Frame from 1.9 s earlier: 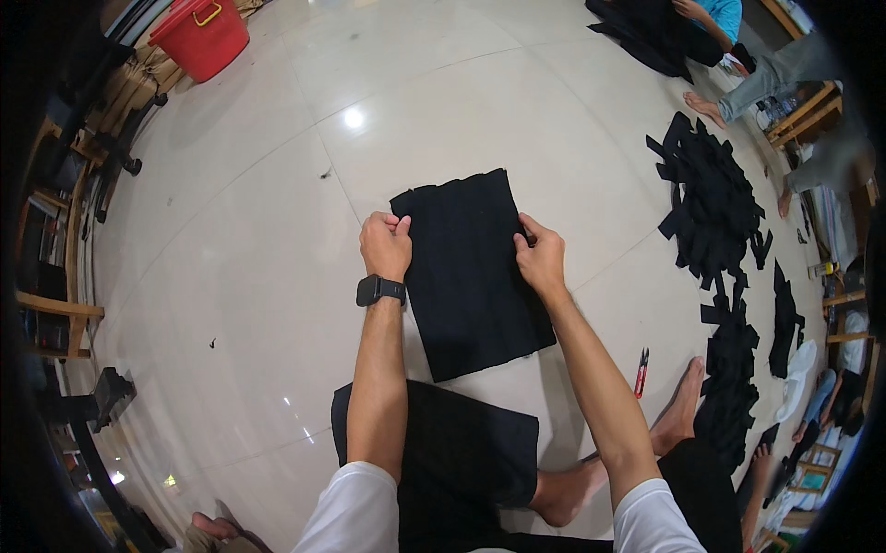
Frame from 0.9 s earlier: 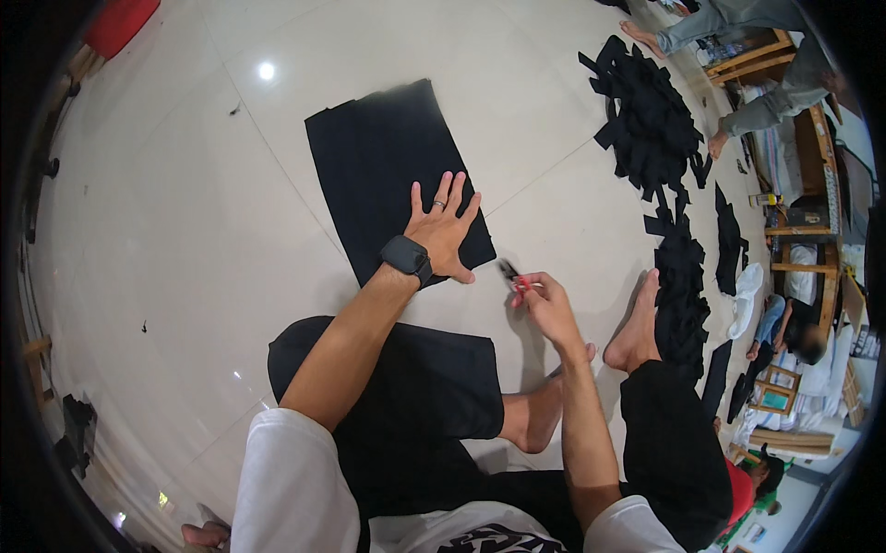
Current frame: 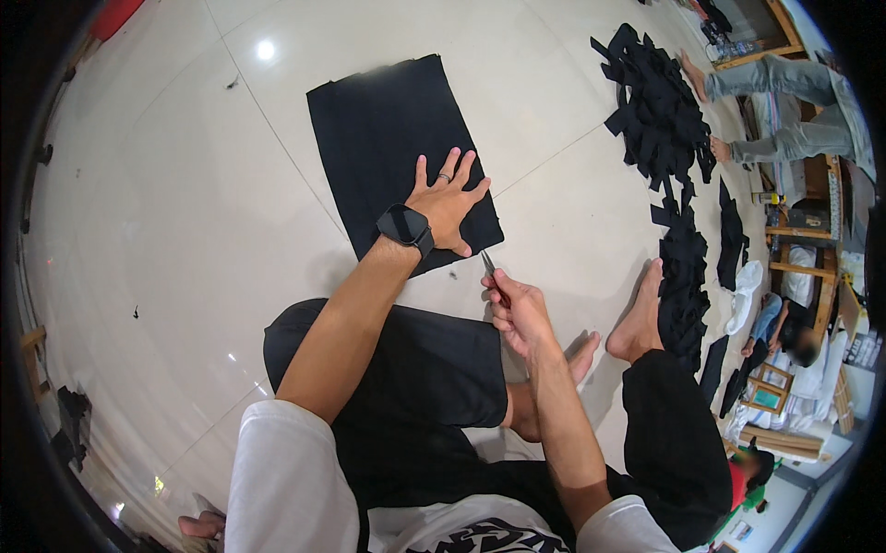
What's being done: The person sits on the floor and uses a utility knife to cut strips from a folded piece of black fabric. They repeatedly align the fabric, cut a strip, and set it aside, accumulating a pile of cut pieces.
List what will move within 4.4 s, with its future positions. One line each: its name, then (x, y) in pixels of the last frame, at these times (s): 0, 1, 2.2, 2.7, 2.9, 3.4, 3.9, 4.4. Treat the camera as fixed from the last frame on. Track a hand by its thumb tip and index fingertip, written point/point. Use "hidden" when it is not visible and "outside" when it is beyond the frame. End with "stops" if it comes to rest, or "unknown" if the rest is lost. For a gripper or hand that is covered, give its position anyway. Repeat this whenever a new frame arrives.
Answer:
red thread snips: (494, 276) (548, 257) (582, 243) stops
left hand: (461, 256)/(484, 182) (468, 248)/(484, 180) (488, 249)/(498, 195) (491, 250)/(495, 186) (491, 250)/(494, 187) (489, 251)/(493, 184) (489, 252)/(491, 181) (486, 208)/(477, 158)
right hand: (498, 272)/(485, 284) (547, 258)/(556, 254) (503, 247)/(495, 249) (507, 246)/(500, 248) (509, 250)/(504, 256) (516, 235)/(510, 235) (512, 271)/(509, 282) (516, 238)/(515, 235)

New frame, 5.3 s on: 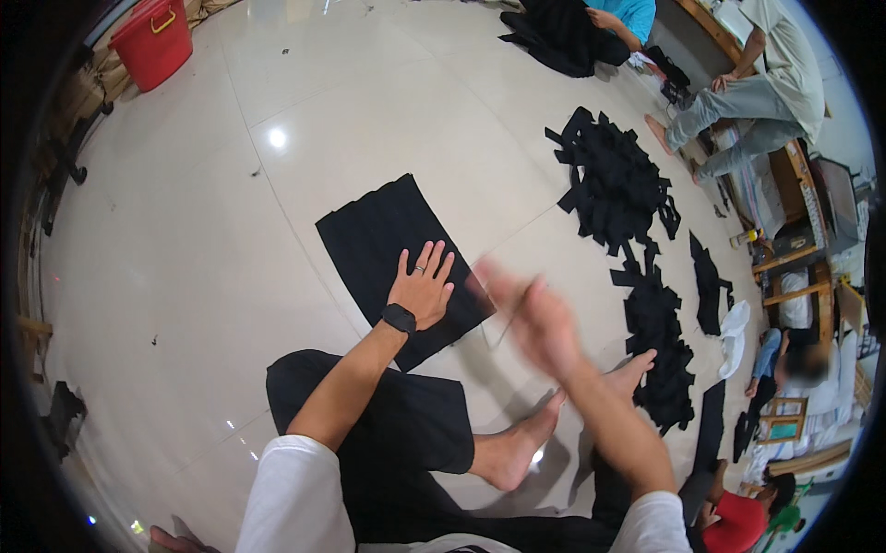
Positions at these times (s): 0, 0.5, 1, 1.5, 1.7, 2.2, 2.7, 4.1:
folded black fabric panel: (403, 268) (407, 269) (419, 277) (437, 290) (435, 305) (421, 305) (426, 308) (429, 301)
black thread: (496, 339) (505, 351) (515, 362) (524, 372) hidden hidden hidden hidden
left hand: (451, 285)/(452, 254) (449, 288)/(451, 257) (427, 246)/(426, 218) (429, 261)/(425, 230) (435, 277)/(430, 245) (431, 279)/(425, 247) (422, 272)/(421, 242) (419, 261)/(413, 227)
right hand: (535, 300)/(505, 312) (470, 317)/(468, 297) (560, 402)/(569, 410) (557, 455)/(545, 464) (546, 390)/(540, 380) (503, 374)/(511, 382) (613, 497)/(623, 508) (515, 363)/(519, 365)

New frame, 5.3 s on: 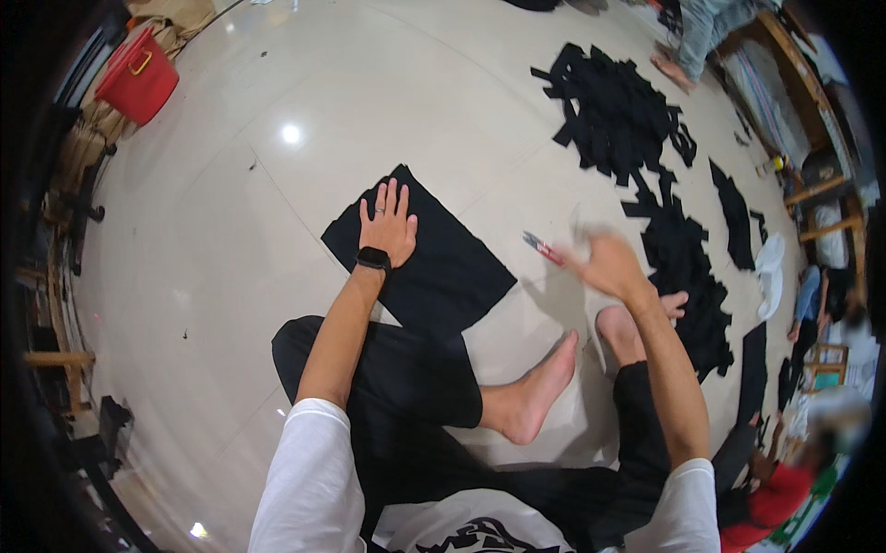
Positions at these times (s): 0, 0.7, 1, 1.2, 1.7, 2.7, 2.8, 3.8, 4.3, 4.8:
folded black fabric panel: (418, 254) (423, 248) (427, 247) (425, 248) (421, 251) (444, 261) stops
black thread: hidden hidden (511, 288) (527, 299) (562, 321) (644, 375) (635, 374) (607, 362) (636, 373) (666, 512)
left hand: (413, 218)/(404, 187) (410, 207)/(386, 175) (417, 211)/(386, 175) unknown
right hand: (562, 243)/(560, 223) (502, 282)/(513, 300) (512, 287)/(522, 304) (547, 311)/(557, 325) (692, 400)/(693, 414) (648, 379)/(630, 350) (635, 378)/(621, 352) (657, 396)/(664, 385) (676, 401)/(669, 399) (673, 516)/(670, 516)

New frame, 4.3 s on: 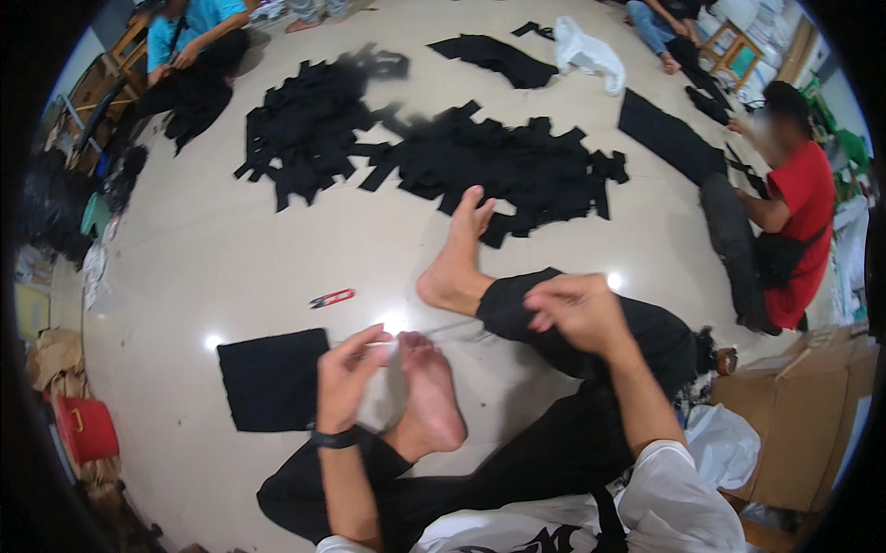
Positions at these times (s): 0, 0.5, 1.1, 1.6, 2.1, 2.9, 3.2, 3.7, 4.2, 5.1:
black thread: (450, 329) (715, 326) hidden hidden hidden hidden hidden hidden hidden hidden
left hand: (382, 350)/(383, 329) (272, 354)/(277, 344) (268, 362)/(273, 353) (330, 390)/(280, 362) (332, 402)/(285, 357) (327, 379)/(302, 359) (337, 383)/(336, 381) (339, 383)/(336, 378) (324, 367)/(298, 340) (332, 376)/(308, 348)
right hand: (536, 298)/(529, 301) (726, 323)/(723, 324) (739, 333)/(742, 334) (630, 169)/(632, 149) (318, 353)/(319, 338) (332, 350)/(337, 347) (347, 363)/(350, 361) (341, 361)/(342, 365) (350, 364)/(350, 370) (350, 361)/(352, 364)

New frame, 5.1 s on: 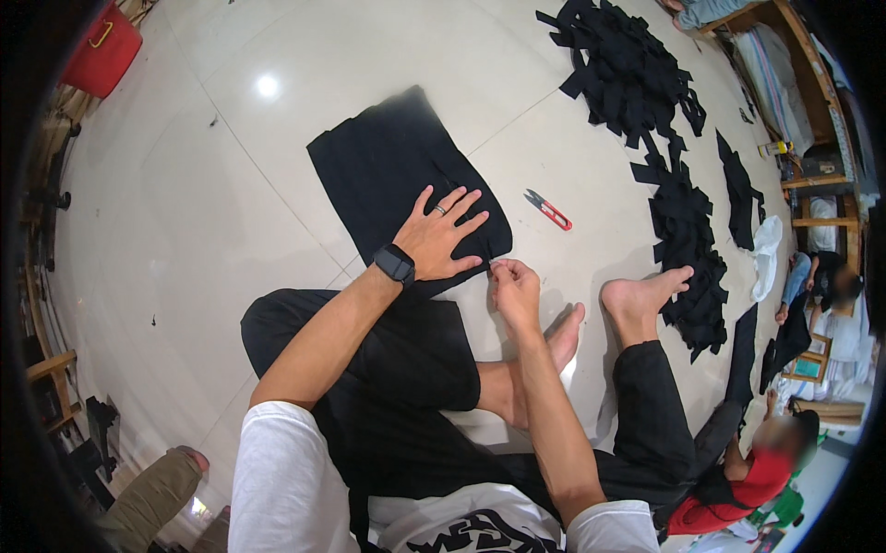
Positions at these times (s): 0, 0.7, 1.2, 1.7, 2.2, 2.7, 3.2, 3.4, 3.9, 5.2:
black thread: hidden hidden hidden (497, 268) (505, 285) (507, 287) (512, 290) (511, 292) (508, 293) (520, 279)
right hand: (496, 264)/(491, 266) (514, 266)/(512, 270) (542, 231)/(537, 235) (500, 270)/(507, 282) (519, 310)/(525, 321) (520, 307)/(520, 311) (522, 306)/(515, 310) (526, 303)/(517, 308) (523, 306)/(514, 307) (547, 272)/(551, 269)

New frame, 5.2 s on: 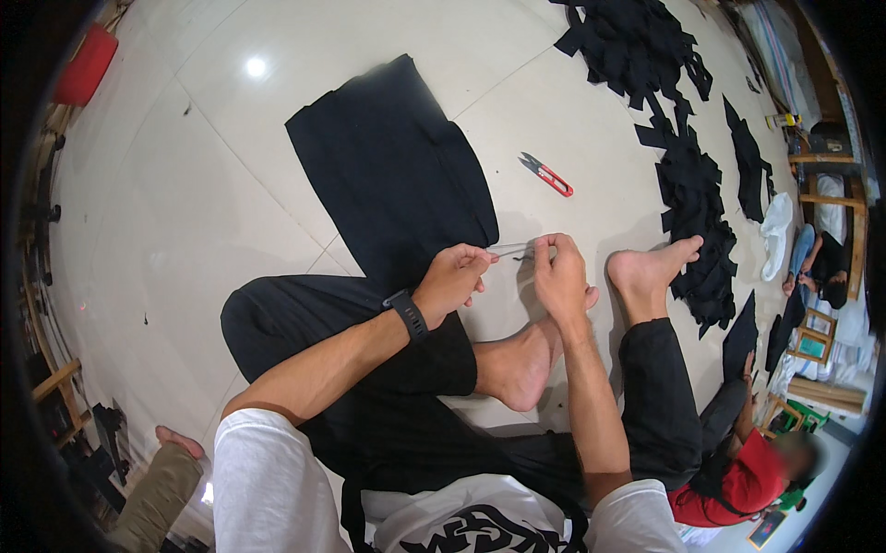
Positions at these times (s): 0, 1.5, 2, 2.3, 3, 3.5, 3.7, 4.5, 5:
folded black fabric panel: (395, 173) (406, 180) (406, 181) (407, 181) (408, 181) (412, 188) (412, 188) (412, 188) (414, 173)
black thread: (515, 250) (495, 297) (511, 313) (511, 328) (494, 347) (486, 327) (489, 339) (492, 289) (504, 270)
left hand: (489, 257)/(493, 262) (462, 177)/(469, 139) unknown
right hand: (545, 242)/(550, 239) (507, 305)/(503, 310) (535, 369)/(533, 366) (542, 420)/(536, 410) (513, 471)/(513, 460) (524, 433)/(520, 429) (610, 348)/(604, 340) (510, 264)/(507, 284) (506, 275)/(509, 295)

